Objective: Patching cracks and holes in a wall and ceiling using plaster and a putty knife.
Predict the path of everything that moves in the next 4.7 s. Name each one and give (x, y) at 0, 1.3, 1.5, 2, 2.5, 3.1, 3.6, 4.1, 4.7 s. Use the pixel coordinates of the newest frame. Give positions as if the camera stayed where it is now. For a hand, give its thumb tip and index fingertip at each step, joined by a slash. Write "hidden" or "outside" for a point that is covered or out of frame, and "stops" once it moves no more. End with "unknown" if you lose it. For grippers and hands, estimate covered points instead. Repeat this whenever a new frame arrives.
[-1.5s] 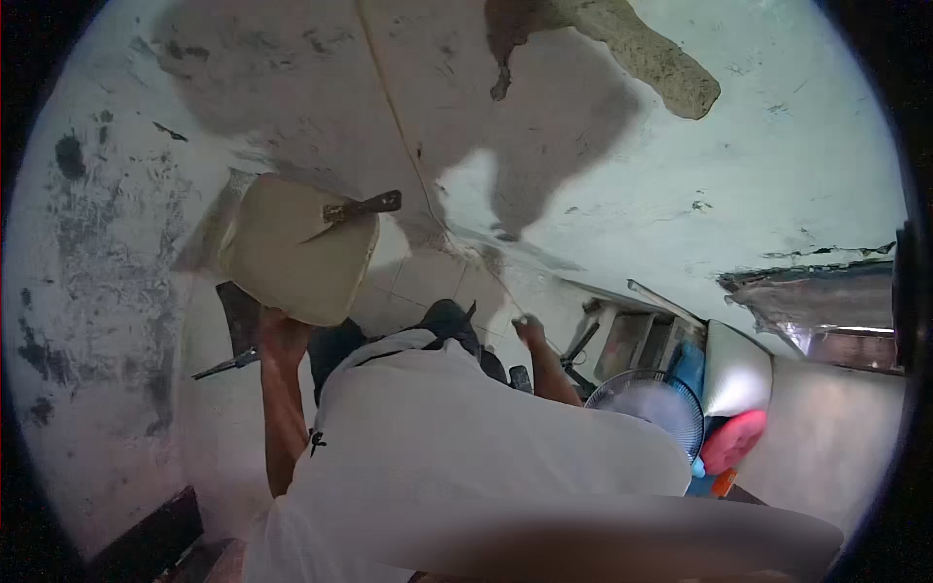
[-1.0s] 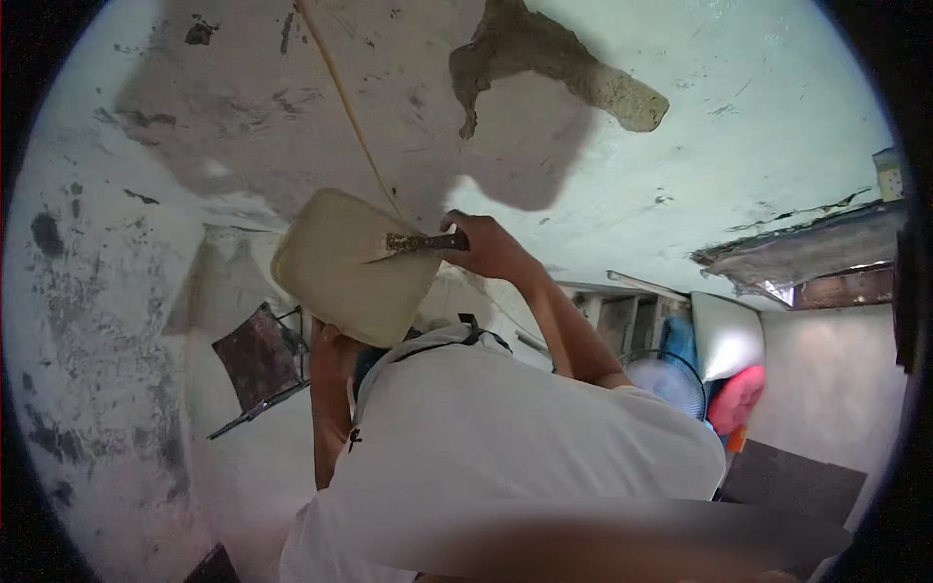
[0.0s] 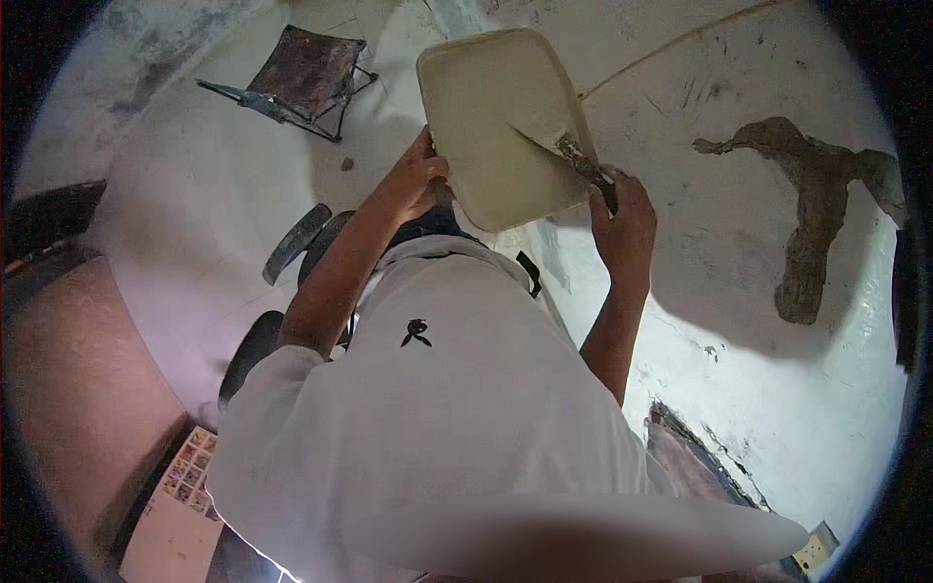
rectangular plastic tub of plaster: (504, 128) (541, 164) (556, 177) (619, 203) (640, 195) (644, 186) (641, 189) (615, 194) (614, 199)
putty knife with dark handle: (570, 150) (627, 169) (661, 198) (724, 259) (770, 288) (815, 258) (826, 252) (829, 257) (846, 257)
left hand: (458, 164)/(451, 123) (480, 198)/(483, 143) (492, 214)/(500, 155) (554, 232)/(560, 165) (571, 195)/(593, 150) (580, 184)/(600, 140) (581, 213)/(594, 163) (569, 231)/(572, 180) (583, 247)/(576, 199)
right hand: (596, 191)/(606, 169) (647, 224)/(662, 205) (676, 255)/(693, 236) (733, 320)/(747, 303) (776, 340)/(783, 326) (826, 314)/(822, 303) (834, 315)/(829, 307) (838, 309)/(836, 299) (853, 317)/(852, 307)

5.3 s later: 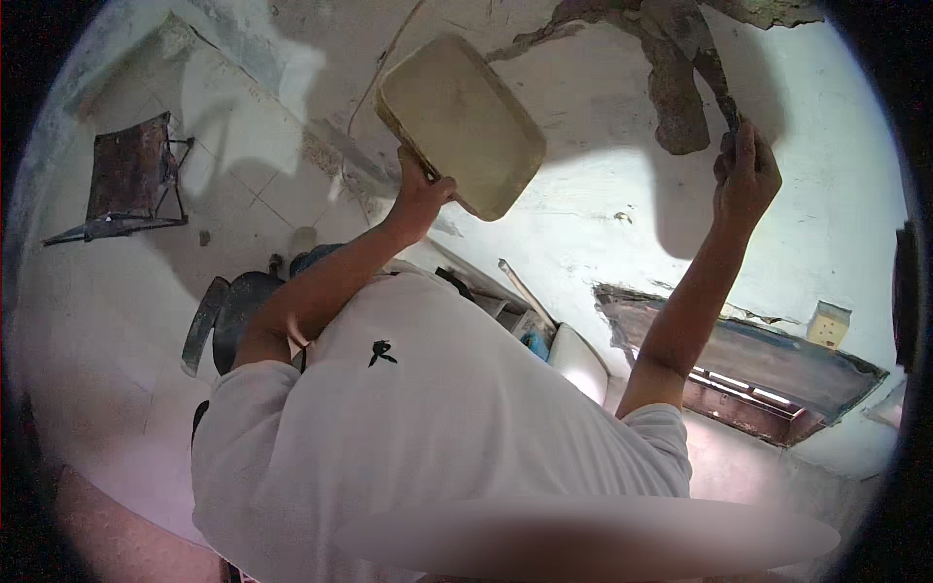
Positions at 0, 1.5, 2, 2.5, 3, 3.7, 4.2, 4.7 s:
rectangular plastic tub of plaster: (461, 127) (452, 124) (450, 125) (447, 122) (435, 121) (448, 126) (455, 125) (456, 123)
putty knife with dark handle: (714, 77) (716, 97) (504, 169) (470, 134) (463, 100) (516, 131) (610, 99) (650, 72)
left hand: (455, 182)/(429, 144) (439, 181)/(418, 141) (431, 179)/(415, 142) (431, 178)/(414, 138) (428, 175)/(412, 135) (428, 174)/(412, 132) (435, 171)/(421, 131) (437, 165)/(419, 133)
right hand: (745, 123)/(734, 119) (743, 146)/(729, 145) (537, 201)/(540, 187) (489, 173)/(499, 159) (485, 137)/(492, 118) (543, 173)/(549, 155) (634, 150)/(633, 134) (669, 116)/(659, 112)

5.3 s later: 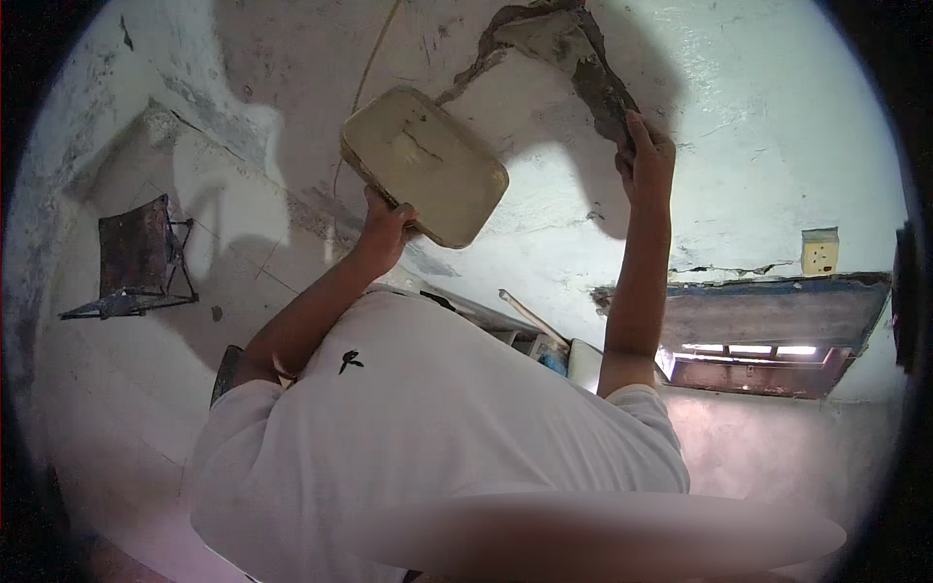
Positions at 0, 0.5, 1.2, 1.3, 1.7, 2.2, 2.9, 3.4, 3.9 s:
putty knife with dark handle: (595, 85) (587, 83) (601, 81) (607, 85) (576, 103) (565, 130) (570, 96) (662, 58) (674, 44)
right hand: (632, 115)/(622, 116) (631, 113)/(618, 120) (638, 103)/(633, 107) (648, 107)/(642, 111) (623, 122)/(622, 117) (593, 179)/(598, 155) (586, 141)/(596, 118) (696, 104)/(686, 108) (702, 83)/(689, 87)

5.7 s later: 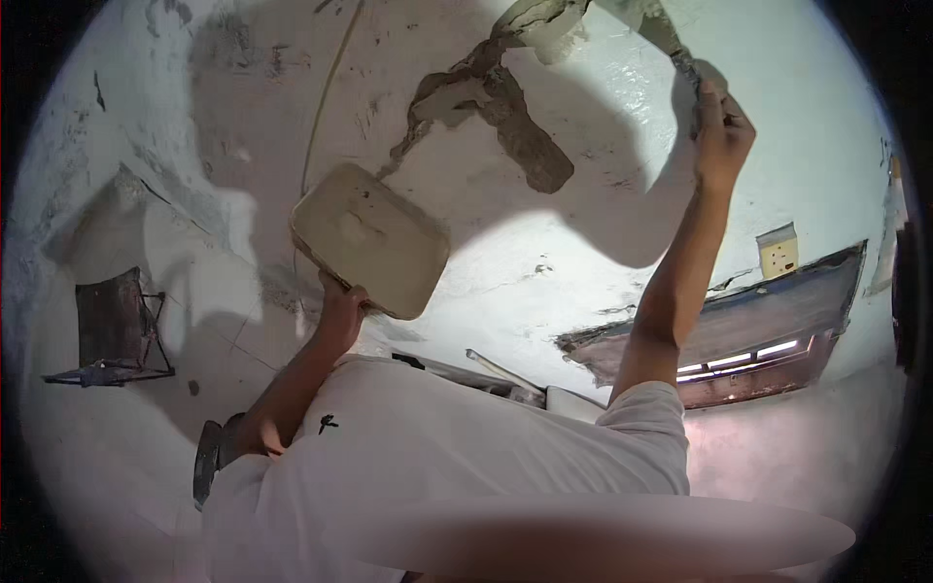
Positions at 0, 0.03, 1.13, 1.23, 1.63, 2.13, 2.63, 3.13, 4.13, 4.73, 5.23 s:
putty knife with dark handle: (666, 38) (672, 36) (413, 262) (411, 264) (389, 245) (380, 234) (393, 222) (450, 217) (507, 131) (605, 73) (640, 51)
left hand: (370, 290)/(349, 263) (369, 291)/(348, 263) (357, 299)/(338, 263) (355, 292)/(335, 265) (373, 296)/(356, 263) (379, 291)/(359, 262) (389, 280)/(357, 256) (377, 280)/(347, 254) stops
right hand: (705, 88)/(696, 103) (710, 85)/(700, 99) (458, 276)/(454, 261) (451, 285)/(450, 268) (420, 268)/(422, 249) (407, 257)/(411, 239) (419, 244)/(423, 228) (480, 245)/(483, 228) (531, 171)/(527, 174) (631, 114)/(625, 109) (672, 84)/(660, 85)

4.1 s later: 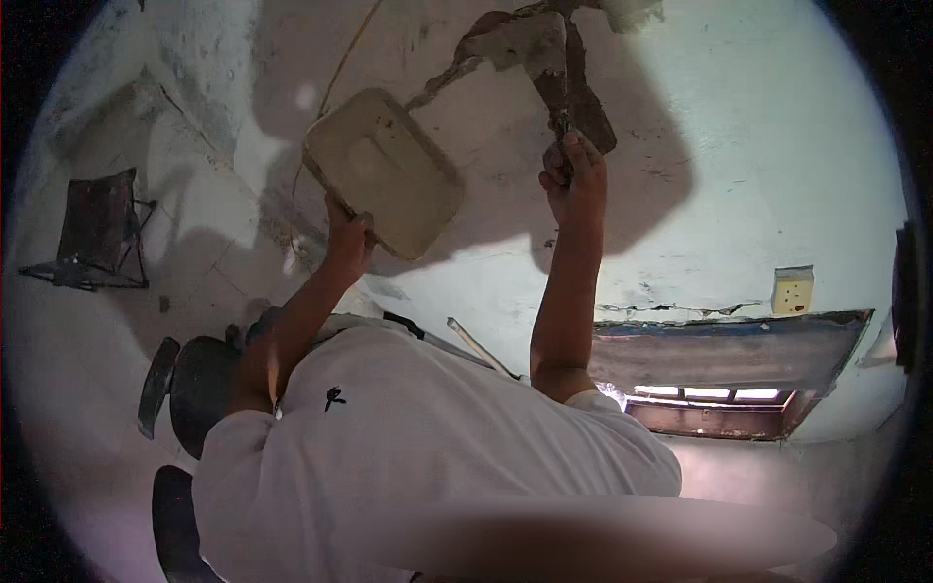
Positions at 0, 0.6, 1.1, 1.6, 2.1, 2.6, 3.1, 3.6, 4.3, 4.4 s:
putty knife with dark handle: (555, 90) (670, 62) (707, 53) (750, 71) (728, 66) (744, 29) (712, 37) (756, 51) (724, 89) (698, 61)
right hand: (571, 136)/(565, 139) (687, 106)/(680, 102) (732, 92)/(718, 91) (772, 117)/(754, 110) (759, 107)/(748, 117) (762, 92)/(767, 64) (731, 98)/(726, 57) (778, 105)/(773, 90) (742, 141)/(739, 140) (720, 116)/(719, 115)

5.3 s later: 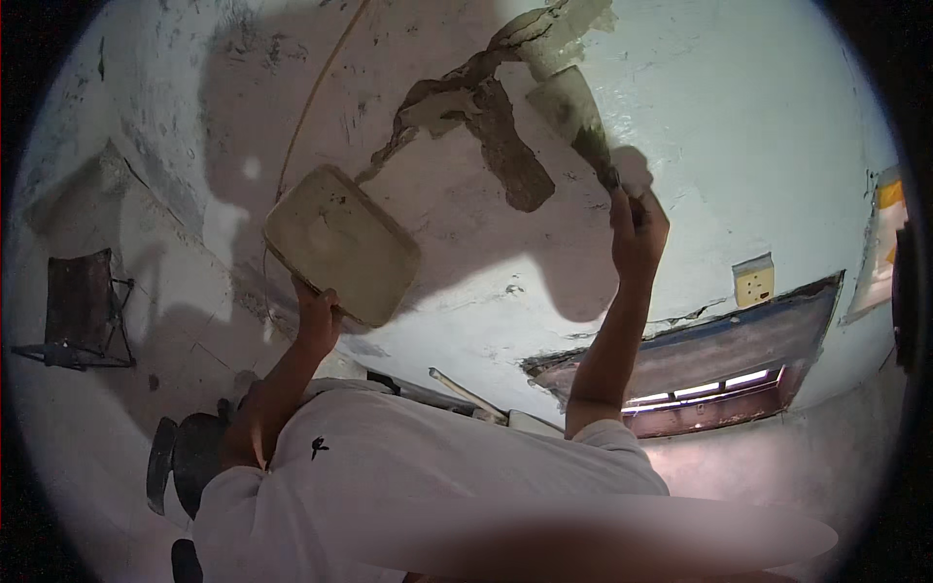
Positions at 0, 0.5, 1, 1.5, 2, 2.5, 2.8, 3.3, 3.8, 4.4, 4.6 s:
putty knife with dark handle: (593, 147) (405, 238) (400, 233) (376, 236) (385, 231) (460, 219) (473, 217) (472, 215) (509, 198) (553, 149) (557, 122)
right hand: (614, 191)/(616, 191) (444, 238)/(445, 231) (432, 242)/(429, 228) (404, 269)/(400, 249) (415, 268)/(412, 246) (493, 255)/(493, 235) (504, 251)/(503, 232) (500, 255)/(499, 236) (538, 240)/(535, 221) (602, 181)/(594, 165) (612, 140)/(607, 133)

